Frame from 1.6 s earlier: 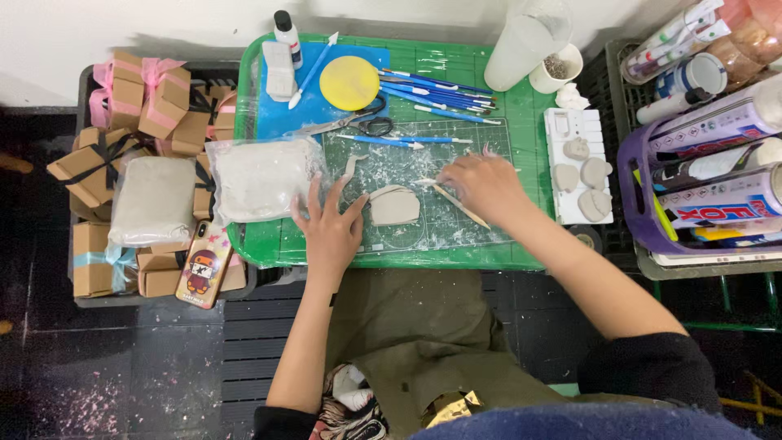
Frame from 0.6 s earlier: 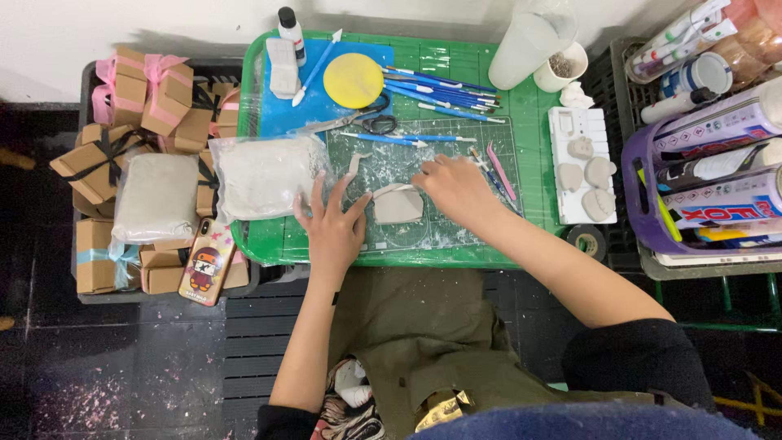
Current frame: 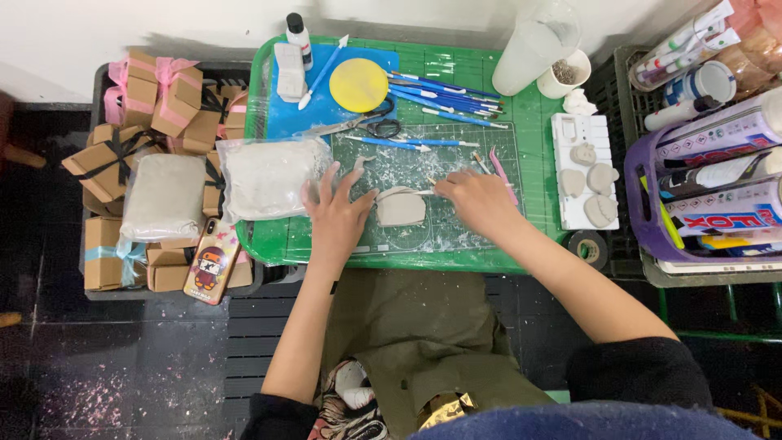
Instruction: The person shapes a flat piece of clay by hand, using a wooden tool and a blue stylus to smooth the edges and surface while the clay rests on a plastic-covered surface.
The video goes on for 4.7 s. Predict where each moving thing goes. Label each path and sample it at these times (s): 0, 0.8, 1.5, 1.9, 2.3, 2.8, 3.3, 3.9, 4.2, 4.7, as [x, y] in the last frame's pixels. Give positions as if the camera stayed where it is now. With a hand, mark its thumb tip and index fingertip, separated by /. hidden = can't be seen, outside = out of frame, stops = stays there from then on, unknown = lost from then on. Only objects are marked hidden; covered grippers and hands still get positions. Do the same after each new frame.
wooden sculpting tool: [447, 193] [456, 206] [409, 190] [420, 185] [417, 180] [456, 196] [483, 179] stops
thin strip of grey clay: [395, 189] [394, 189] [389, 192] [396, 189] [382, 179] [365, 172] stops
left hand: [369, 207]/[375, 195] [369, 204]/[374, 196] [363, 204]/[372, 195] [370, 202]/[371, 193] [371, 201]/[371, 193] [375, 215]/[369, 193] [387, 225]/[380, 197] [388, 224]/[377, 193] [397, 227]/[382, 198] [407, 228]/[390, 191]
right hand: [459, 200]/[442, 193] [429, 183]/[422, 182] [412, 190]/[400, 188] [435, 183]/[425, 183] [421, 181]/[411, 180] [462, 194]/[451, 181] [416, 227]/[419, 197] [416, 229]/[422, 192] [408, 213]/[421, 196] [449, 207]/[456, 197]

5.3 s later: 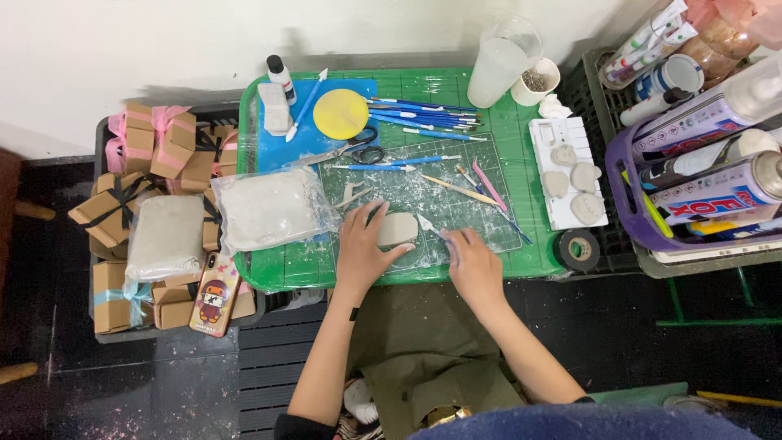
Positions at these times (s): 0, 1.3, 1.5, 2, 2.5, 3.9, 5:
flat oval piece of grey clay: [396, 229] [404, 242] [402, 235] [400, 231] [411, 229] [391, 232] [406, 262]
blue stylus with white blade tip: [447, 241] [437, 227] [446, 215] [443, 213] [450, 209] [433, 235] [430, 237]
left hand: [411, 247]/[387, 206] [423, 266]/[395, 195] [407, 260]/[394, 211] [391, 248]/[381, 211] [390, 232]/[395, 211] [383, 231]/[376, 210] [400, 246]/[401, 235]
right hand: [448, 245]/[444, 235] [421, 233]/[419, 222] [424, 223]/[423, 226] [427, 222]/[418, 214] [433, 219]/[422, 211] [410, 246]/[415, 229] [416, 243]/[414, 234]

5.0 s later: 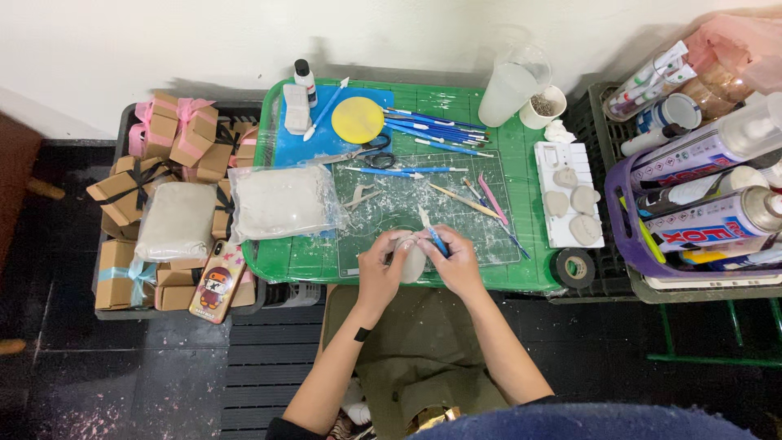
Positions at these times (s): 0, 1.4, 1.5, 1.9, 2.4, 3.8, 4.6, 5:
flat oval piece of grey clay: [412, 259] [413, 246] [411, 248] [409, 245] [402, 238] stops
blue stylus with white blade tip: [436, 238] [446, 227] [443, 227] [447, 230] [455, 219] [443, 239] [442, 256] [439, 254]
left hand: [408, 243]/[409, 233] [407, 242]/[409, 227] [401, 241]/[405, 227] [403, 243]/[402, 215] [403, 258]/[390, 221] [412, 253]/[409, 224] [416, 253]/[409, 223] [416, 246]/[404, 222]
right hand: [423, 244]/[421, 235] [429, 235]/[428, 225] [429, 237]/[428, 223] [430, 234]/[426, 227] [448, 224]/[450, 212] [451, 245]/[442, 227] [442, 260]/[443, 246] [431, 256]/[435, 248]

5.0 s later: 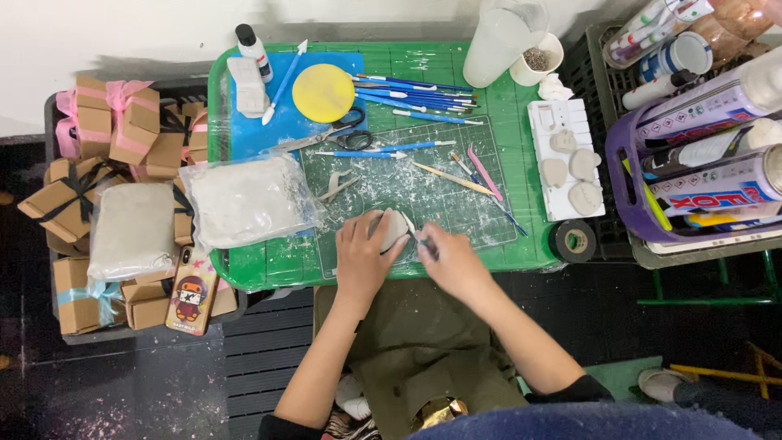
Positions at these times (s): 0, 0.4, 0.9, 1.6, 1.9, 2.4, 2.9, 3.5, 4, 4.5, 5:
blue stylus with white blade tip: [428, 246] [429, 246] [421, 246] [413, 220] [423, 220] [417, 248] [416, 251] [446, 205] [456, 209] stops
left hand: [403, 240]/[387, 215] [402, 241]/[387, 217] [400, 243]/[387, 219] [399, 246]/[376, 223] [398, 246]/[375, 222] [396, 246]/[374, 222] [395, 243]/[373, 220] [397, 231]/[362, 210] [385, 269]/[369, 215] [385, 271]/[368, 218] [376, 272]/[369, 223]
right hand: [420, 249]/[423, 240] [417, 251]/[416, 245] [421, 236]/[418, 232] [425, 224]/[415, 213] [431, 224]/[423, 214] [424, 261]/[419, 244] [430, 278]/[420, 246] [446, 219]/[440, 201] [390, 238]/[387, 216] [393, 237]/[383, 214] [394, 268]/[390, 220]

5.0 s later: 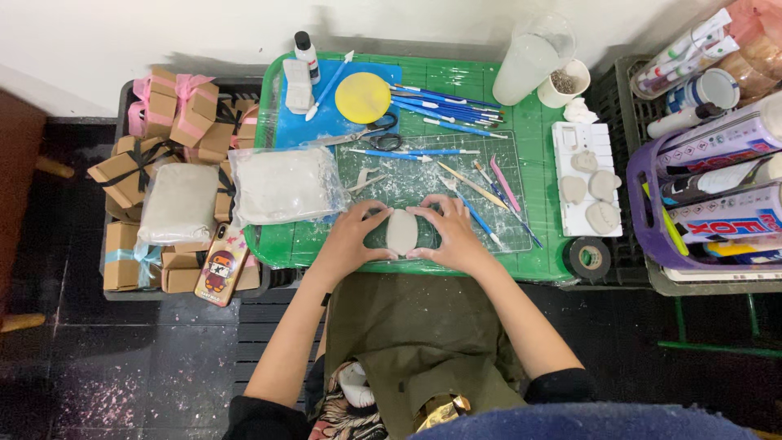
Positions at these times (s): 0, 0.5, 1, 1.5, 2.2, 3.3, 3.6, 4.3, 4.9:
flat oval piece of grey clay: [402, 232] [380, 218] [317, 140] [307, 131] [332, 143] [415, 232] [416, 226] [417, 235] [415, 224]
left hand: [391, 261]/[390, 212] [378, 221]/[372, 198] [291, 141]/[300, 139] [283, 130]/[289, 132] [305, 139]/[312, 133] [401, 218]/[403, 218] [395, 218]/[403, 208] [410, 230]/[405, 235] [400, 214]/[407, 208]
right hand: [409, 259]/[410, 213] [394, 220]/[399, 170] [337, 137]/[332, 127] [319, 126]/[318, 117] [350, 148]/[351, 132] [424, 227]/[420, 221] [426, 219]/[420, 215] [427, 221]/[424, 219] [429, 214]/[424, 212]

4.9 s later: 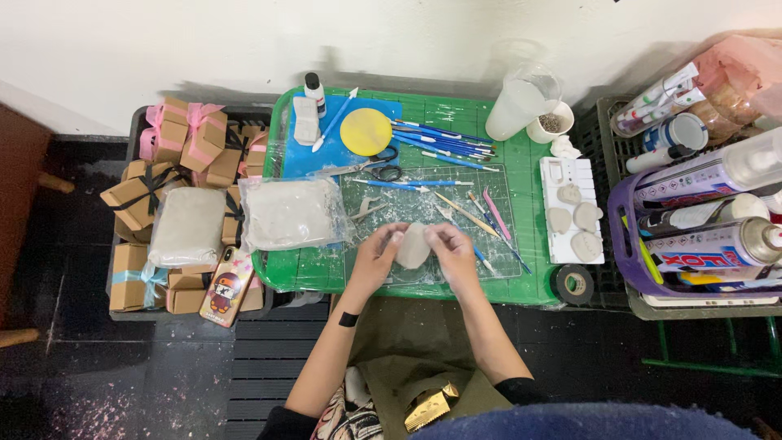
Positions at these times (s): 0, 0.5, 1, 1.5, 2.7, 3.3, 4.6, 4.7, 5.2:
blue stylus with white blade tip: [472, 243] [472, 243] [472, 243] [472, 243] [460, 246] [452, 251] [442, 243] [442, 241] [455, 237]
left hand: [399, 237]/[406, 231] [407, 249]/[405, 244] [412, 245]/[412, 239] [404, 238]/[409, 226] [426, 264]/[405, 225] [416, 260]/[422, 232] [419, 250]/[412, 227] [417, 250]/[412, 227] [425, 251]/[414, 226]
right hand: [426, 236]/[421, 234] [426, 244]/[423, 239] [422, 246]/[419, 241] [425, 247]/[422, 238] [458, 241]/[460, 233] [455, 249]/[457, 242] [443, 244]/[441, 235] [453, 242]/[442, 228] [459, 235]/[458, 227]

